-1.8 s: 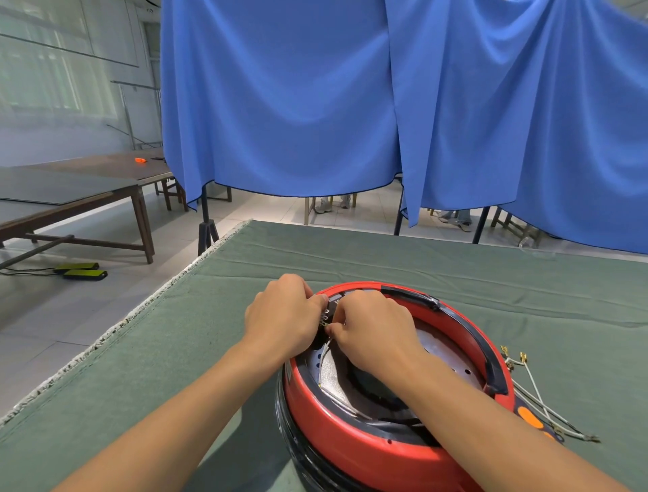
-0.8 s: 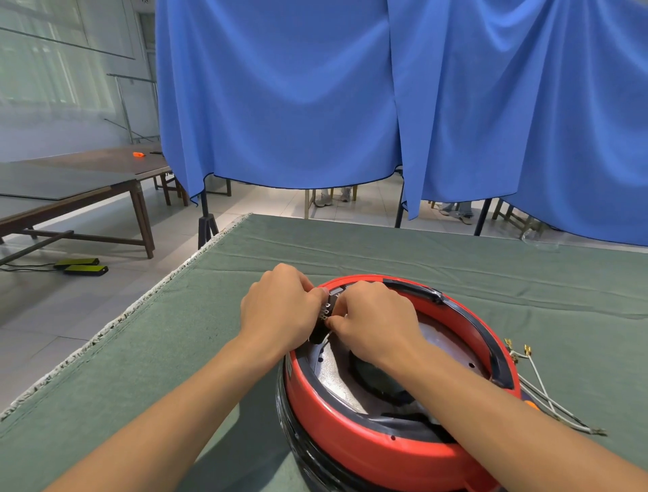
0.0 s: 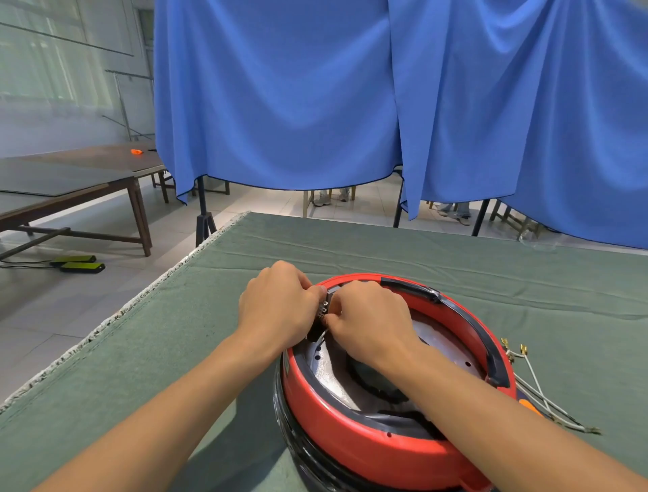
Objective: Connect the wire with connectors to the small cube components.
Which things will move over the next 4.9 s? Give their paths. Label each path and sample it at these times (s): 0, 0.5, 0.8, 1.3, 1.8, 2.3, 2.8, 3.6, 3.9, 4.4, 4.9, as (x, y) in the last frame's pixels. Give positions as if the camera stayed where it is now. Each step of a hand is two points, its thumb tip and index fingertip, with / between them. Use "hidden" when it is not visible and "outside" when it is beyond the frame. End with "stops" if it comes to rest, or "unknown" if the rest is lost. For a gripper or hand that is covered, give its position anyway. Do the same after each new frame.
long white wire with several brass connectors: (323, 334) (323, 334) (323, 334) (324, 329) (324, 329) (319, 330) (322, 325) (320, 330) (329, 326) (388, 316) (388, 316)
left hand: (322, 283)/(313, 303) (323, 282)/(314, 302) (322, 283)/(316, 300) (323, 281)/(315, 300) (324, 280)/(317, 297) (324, 282)/(315, 305) (316, 290)/(307, 310) (318, 286)/(303, 313) (313, 299)/(306, 311) (317, 293)/(312, 303) (387, 282)/(395, 277)
right hand: (324, 300)/(331, 302) (325, 299)/(336, 308) (325, 300)/(332, 302) (334, 316)/(323, 314) (329, 305)/(327, 302) (328, 303)/(328, 304) (333, 312)/(323, 314) (320, 318)/(324, 324) (322, 313)/(324, 319) (443, 291)/(431, 286) (463, 312)/(443, 304)

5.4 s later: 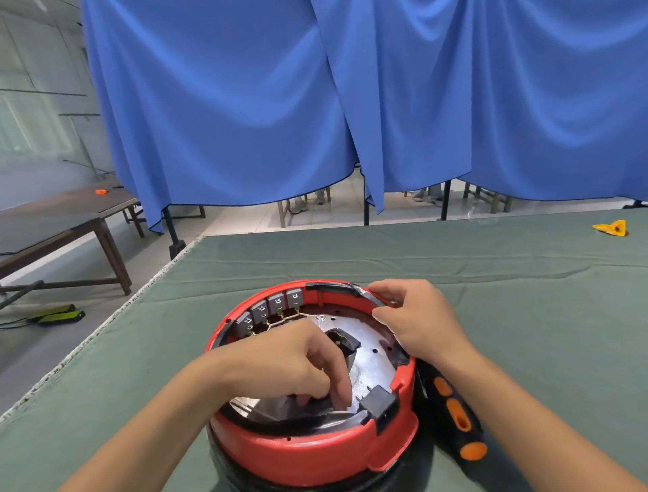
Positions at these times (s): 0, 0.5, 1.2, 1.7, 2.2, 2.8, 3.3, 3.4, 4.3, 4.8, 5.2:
red and black round appliance housing: (314, 385) (314, 388) (296, 402) (287, 411) (284, 410) (278, 408) (279, 410) (279, 410) (276, 408) (262, 379) (265, 374)
long white wire with several brass connectors: (289, 319) (313, 394) (313, 385) (324, 385) (327, 390) (329, 386) (332, 382) (334, 382) (235, 318) stops
left hand: (322, 387)/(349, 405) (354, 371)/(351, 380) (334, 334)/(327, 345) (330, 331)/(329, 342) (336, 348)/(333, 355) (338, 341)/(340, 354) (340, 334)/(340, 348) (340, 334)/(342, 346) (316, 310)/(328, 322) (345, 306)/(331, 325) (361, 320)/(334, 337)
right hand: (376, 314)/(359, 301) (366, 308)/(365, 304) (331, 303)/(336, 294) (335, 321)/(325, 312) (329, 301)/(351, 332) (327, 293)/(354, 326) (328, 295)/(349, 331) (327, 296)/(347, 331) (331, 313)/(331, 324) (357, 291)/(353, 312) (427, 340)/(431, 345)

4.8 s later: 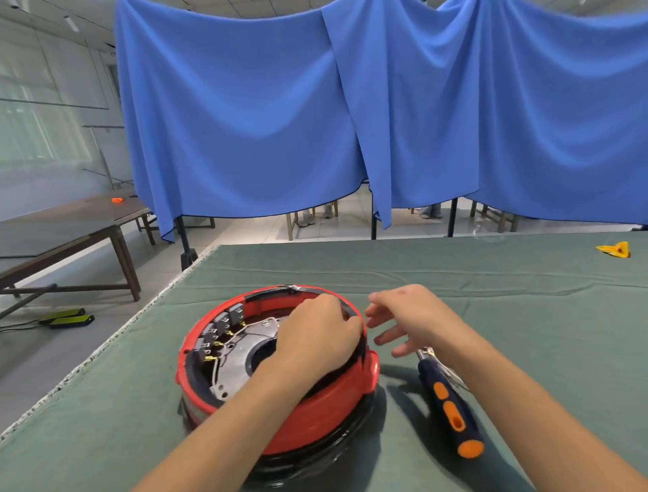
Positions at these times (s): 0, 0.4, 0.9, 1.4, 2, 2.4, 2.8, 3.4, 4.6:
red and black round appliance housing: (277, 377) (281, 373) (301, 356) stops
short white wire with ring terminal: hidden (466, 375) (440, 353) (406, 307) (358, 297) (354, 294) (349, 285) (342, 285) (326, 286)
left hand: (356, 312)/(342, 330) (371, 326)/(346, 340) (382, 344)/(363, 353) (368, 314)/(377, 317) (362, 298)/(372, 312) (353, 295)/(369, 310) (345, 281)/(366, 292) (338, 275)/(351, 286) (321, 288)/(326, 296)
right hand: (368, 298)/(364, 318) (432, 348)/(436, 353) (416, 320)/(427, 337) (410, 276)/(411, 285) (388, 275)/(385, 279) (380, 299)/(376, 301) (365, 313)/(364, 323) (370, 313)/(365, 302) (344, 266)/(341, 275)

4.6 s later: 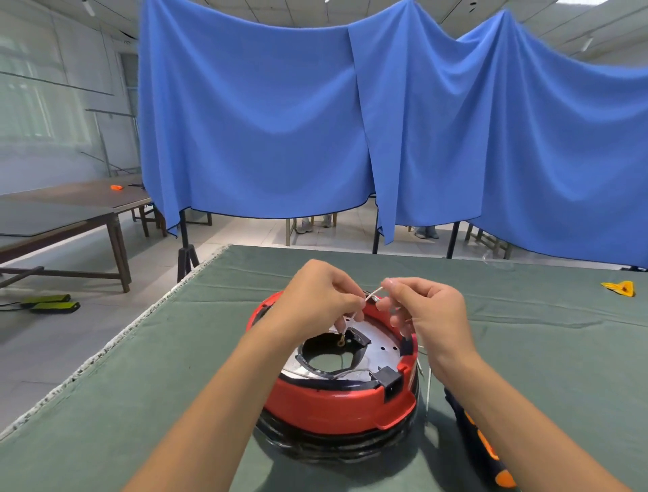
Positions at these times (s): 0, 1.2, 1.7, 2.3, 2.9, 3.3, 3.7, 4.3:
red and black round appliance housing: (334, 371) (351, 379) (350, 377) (355, 381) (354, 382) (353, 382) (352, 382) (354, 405)
short white wire with ring terminal: (364, 299) (326, 328) (330, 336) (327, 339) (326, 333) (328, 332) (366, 309) (396, 329)
left hand: (359, 301)/(364, 309) (293, 299)/(302, 295) (293, 298)/(300, 295) (290, 297)/(297, 294) (290, 295)/(296, 292) (290, 298)/(300, 296) (304, 312)/(302, 298) (354, 326)/(345, 304)
right hand: (383, 281)/(381, 289) (302, 324)/(302, 330) (300, 328)/(306, 333) (303, 328)/(302, 336) (304, 326)/(302, 333) (302, 320)/(300, 325) (350, 291)/(347, 299) (385, 303)/(388, 322)

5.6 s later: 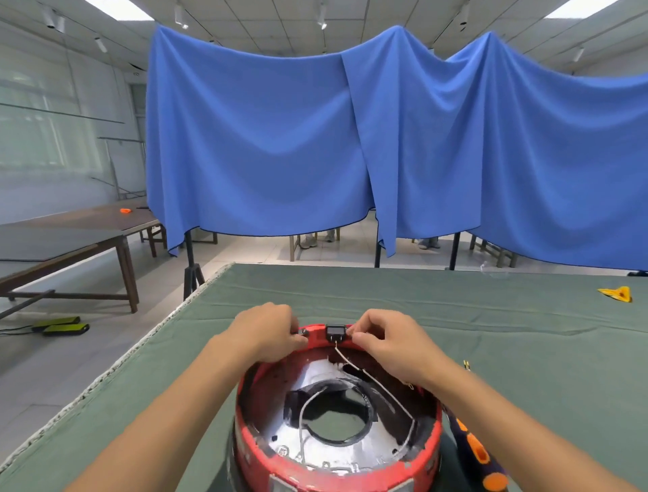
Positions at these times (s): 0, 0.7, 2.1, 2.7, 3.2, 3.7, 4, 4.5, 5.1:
red and black round appliance housing: (338, 416) (361, 437) (364, 442) (363, 441) (362, 440) (364, 440) (365, 436) stops
short white wire with ring terminal: hidden (346, 380) (335, 398) (325, 398) (335, 396) (336, 401) (326, 389) (328, 392) (312, 384)
left hand: (307, 336)/(290, 341) (307, 338)/(305, 340) (303, 340)/(309, 340) (306, 342)/(312, 337) (305, 340)/(310, 341) (305, 340)/(306, 343) (306, 341)/(308, 342) stops
right hand: (351, 333)/(355, 341) (334, 346)/(337, 351) (328, 341)/(334, 347) (320, 345)/(324, 344) (323, 339)/(336, 342) (321, 338)/(330, 341) (323, 336)/(328, 343) (320, 337)/(329, 340) (322, 343)/(336, 359)

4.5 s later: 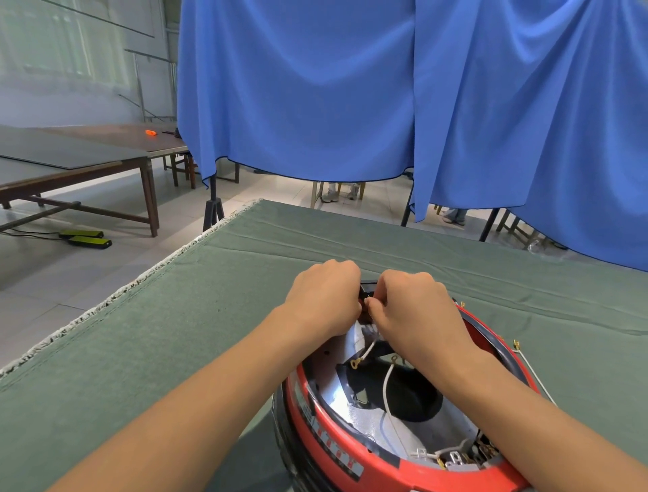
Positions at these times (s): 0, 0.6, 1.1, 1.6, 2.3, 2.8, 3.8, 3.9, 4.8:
red and black round appliance housing: (405, 398) (406, 394) (405, 397) (402, 394) (386, 390) (356, 372) stops
short white wire with ring terminal: (370, 346) (352, 335) (372, 345) (361, 334) (399, 334) (399, 334) (399, 334) (399, 334) hidden
bent white wire with brass connectors: (522, 356) (522, 356) (522, 356) (522, 356) (522, 356) (522, 356) (493, 293) (492, 296) (492, 274)
left hand: (349, 287)/(348, 287) (350, 286)/(350, 285) (351, 286)/(350, 282) (350, 290)/(350, 287) (403, 286)/(411, 267) (426, 286)/(421, 282) (411, 288)/(420, 273) (411, 288)/(420, 273) (422, 272)/(426, 288)
right hand: (366, 286)/(375, 291) (367, 293)/(380, 314) (371, 292)/(377, 305) (362, 289)/(375, 306) (450, 309)/(450, 325) (456, 293)/(455, 304) (473, 292)/(470, 294) (467, 297)/(464, 294) (448, 270)/(436, 276)

